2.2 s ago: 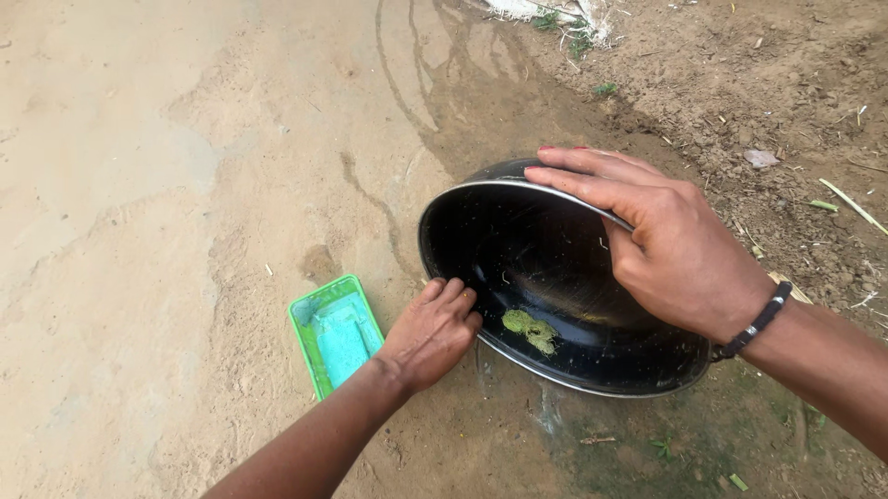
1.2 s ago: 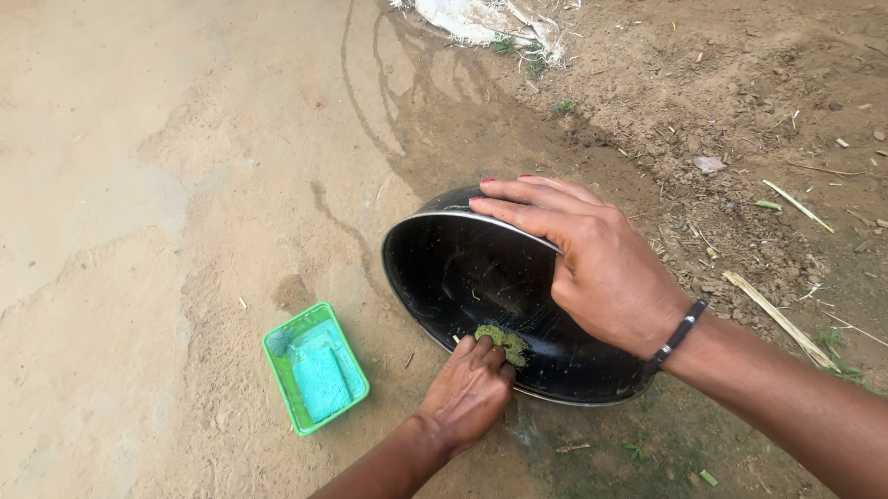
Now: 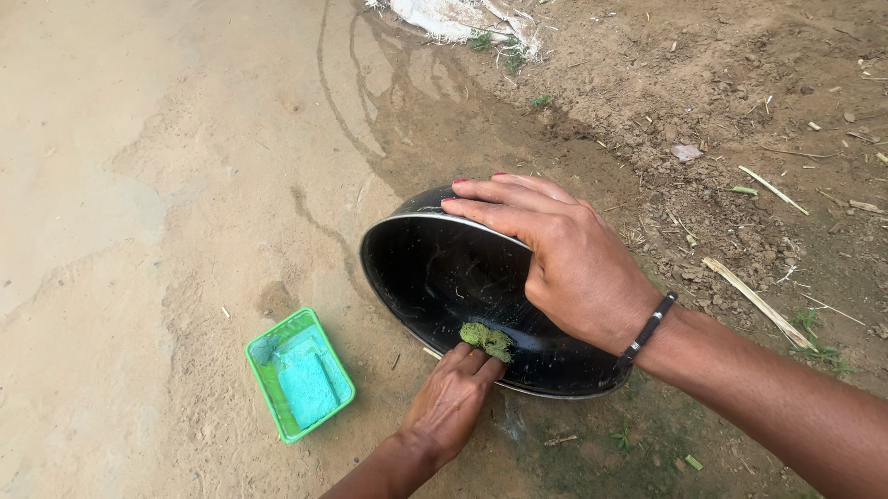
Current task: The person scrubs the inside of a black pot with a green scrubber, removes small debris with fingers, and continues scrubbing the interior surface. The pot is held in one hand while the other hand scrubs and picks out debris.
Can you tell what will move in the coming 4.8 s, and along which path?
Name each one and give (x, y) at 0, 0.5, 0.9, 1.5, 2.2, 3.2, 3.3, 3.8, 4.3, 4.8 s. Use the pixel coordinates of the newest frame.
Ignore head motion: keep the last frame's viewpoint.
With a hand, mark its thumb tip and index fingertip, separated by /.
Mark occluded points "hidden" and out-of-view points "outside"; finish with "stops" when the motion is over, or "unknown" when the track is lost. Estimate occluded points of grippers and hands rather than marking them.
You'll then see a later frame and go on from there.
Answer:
black pot: (493, 295) (491, 297) (490, 296) (490, 297) (491, 297) (493, 293) (490, 291) (498, 291) (523, 300) (546, 278)
thin straw stick: (433, 353) (459, 364) (475, 366) (469, 381) (469, 375) hidden hidden (509, 371) (523, 286) (429, 297)
left hand: (470, 386)/(497, 369) (489, 395)/(523, 380) (515, 398)/(542, 398) (517, 399)/(533, 395) (522, 392)/(531, 392) (569, 394)/(576, 392) (565, 394)/(574, 392) (572, 398)/(580, 393) (501, 219)/(463, 219) (405, 307)/(423, 294)
right hand: (528, 245)/(447, 210) (521, 246)/(444, 214) (514, 248)/(444, 211) (516, 252)/(444, 216) (506, 254)/(444, 216) (531, 250)/(449, 211) (531, 251)/(452, 209) (522, 254)/(460, 207) (509, 223)/(490, 189) (619, 235)/(582, 179)

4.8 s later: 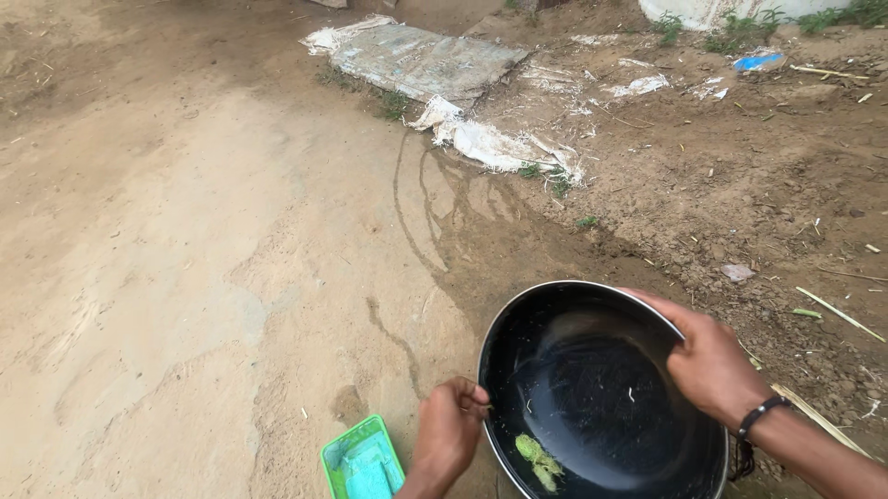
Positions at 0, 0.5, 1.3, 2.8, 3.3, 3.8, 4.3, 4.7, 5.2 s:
black pot: (604, 395) (587, 394) (620, 402) (622, 396) (618, 392) (623, 386) (617, 388) (620, 391) (619, 399)
green scrubber: (538, 462) hidden hidden hidden (550, 363) (564, 390) (571, 400) (569, 378) (567, 392)
thin straw stick: (486, 406) (428, 370) stops
left hand: (462, 414)/(480, 401) (532, 491)/(537, 445) (479, 309)/(543, 339) outside (551, 431)/(562, 380) (569, 443)/(586, 385) (573, 398)/(577, 396) (566, 367)/(571, 376) (566, 381)/(570, 379)
right hand: (678, 357)/(636, 298) (672, 372)/(648, 314) (685, 354)/(652, 309) (686, 332)/(650, 281) (673, 331)/(629, 279) (679, 328)/(639, 277) (669, 330)/(625, 279) (678, 332)/(635, 281) (690, 343)/(642, 283)

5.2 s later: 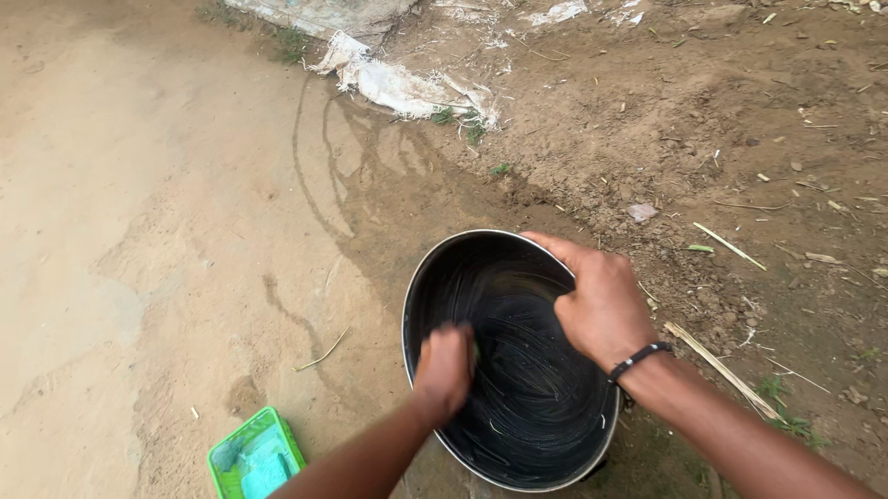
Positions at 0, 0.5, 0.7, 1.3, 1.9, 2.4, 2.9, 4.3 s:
black pot: (511, 360) (512, 368) (509, 360) (523, 361) (517, 344) (514, 336) (523, 339) (508, 347)
green scrubber: (472, 355) (468, 425) (427, 347) hidden hidden hidden (516, 247) hidden
left hand: (471, 343)/(475, 341) (472, 464)/(468, 464) (393, 376)/(407, 358) (518, 468)/(530, 419) (595, 404)/(600, 393) (445, 317)/(475, 280) (549, 313)/(521, 256) (420, 386)/(431, 377)
right hand: (579, 295)/(531, 235) (575, 298)/(513, 234) (571, 293)/(512, 237) (574, 285)/(542, 237) (581, 284)/(547, 224) (557, 268)/(509, 222) (582, 281)/(534, 230) (578, 288)/(510, 235)

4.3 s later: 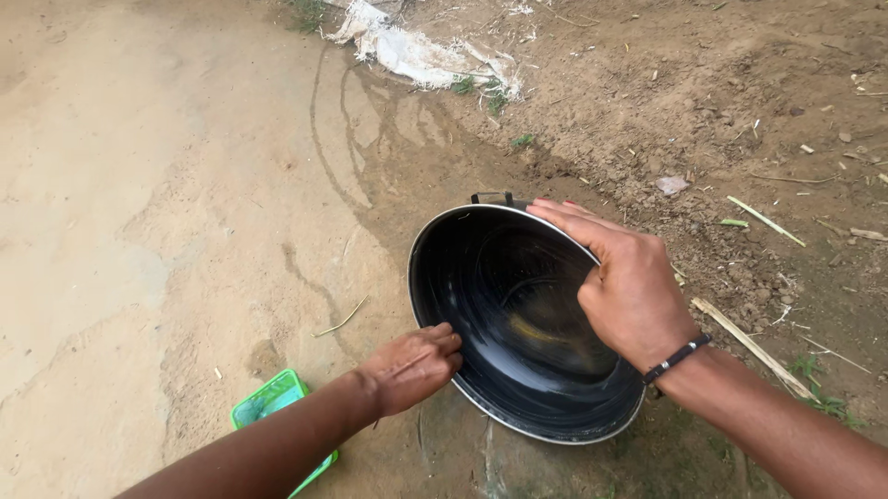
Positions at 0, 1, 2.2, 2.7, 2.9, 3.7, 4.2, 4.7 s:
black pot: (527, 323) (514, 323) (511, 325) (509, 324) (511, 328) (499, 331) stops
left hand: (433, 363)/(445, 354) (490, 401)/(494, 404) (529, 403)/(519, 412) (541, 398)/(534, 422) (519, 396)/(519, 407) (500, 401)/(515, 381) (534, 408)/(541, 398) (528, 406)/(541, 400)
right hand: (604, 263)/(533, 205) (559, 263)/(499, 219) (567, 265)/(496, 229) (578, 260)/(505, 232) (566, 265)/(496, 233) (554, 268)/(477, 239) (545, 266)/(479, 238) (545, 266)/(479, 241)

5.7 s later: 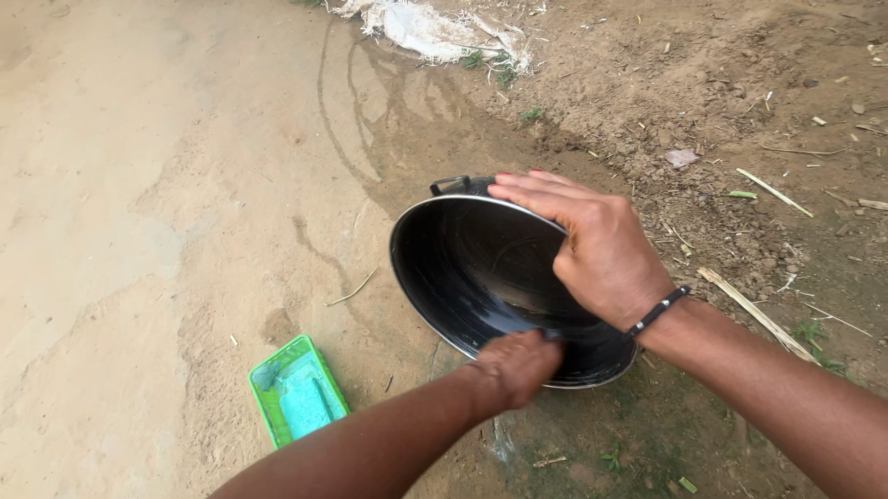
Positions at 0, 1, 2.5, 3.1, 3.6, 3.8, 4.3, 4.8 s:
black pot: (513, 287) (516, 290) (558, 276) (540, 311) (514, 276) (492, 276) (491, 264) (483, 270)
green scrubber: hidden hidden hidden (611, 369) (531, 337) (479, 333) hidden hidden
left hand: (537, 369)/(536, 361) (480, 341)/(480, 338) (564, 418)/(549, 388) (627, 375)/(631, 335) (522, 350)/(532, 309) (456, 342)/(489, 331) (470, 367)/(485, 362) (484, 368)/(500, 361)
right hand: (568, 224)/(496, 198) (575, 235)/(498, 196) (634, 223)/(614, 161) (568, 236)/(567, 140) (542, 204)/(492, 166) (514, 217)/(464, 174) (518, 207)/(457, 162) (523, 216)/(451, 173)

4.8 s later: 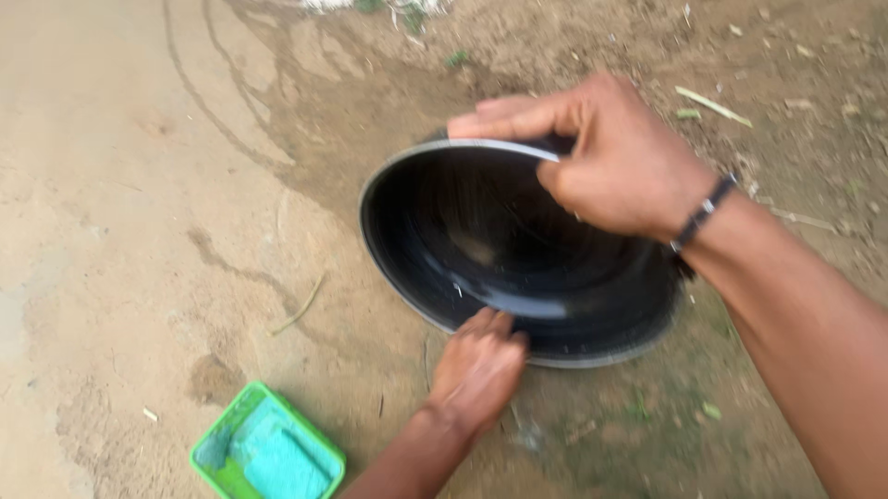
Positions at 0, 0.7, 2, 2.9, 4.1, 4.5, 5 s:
black pot: (520, 251) (521, 263) (534, 264) (539, 270) (535, 271) (533, 264) (533, 264)
green scrubber: hidden (609, 363) hidden (471, 329) (577, 377) (579, 370) hidden
left hand: (496, 356)/(510, 344) (563, 364)/(591, 357) (451, 338)/(465, 327) (454, 319)/(471, 300) (512, 368)/(523, 363) (547, 354)/(555, 355) (517, 350)/(527, 349)
right hand: (556, 175)/(458, 133) (572, 184)/(478, 137) (587, 191)/(488, 133) (575, 189)/(487, 140) (565, 185)/(489, 138) (544, 172)/(496, 132) (517, 161)/(494, 125)

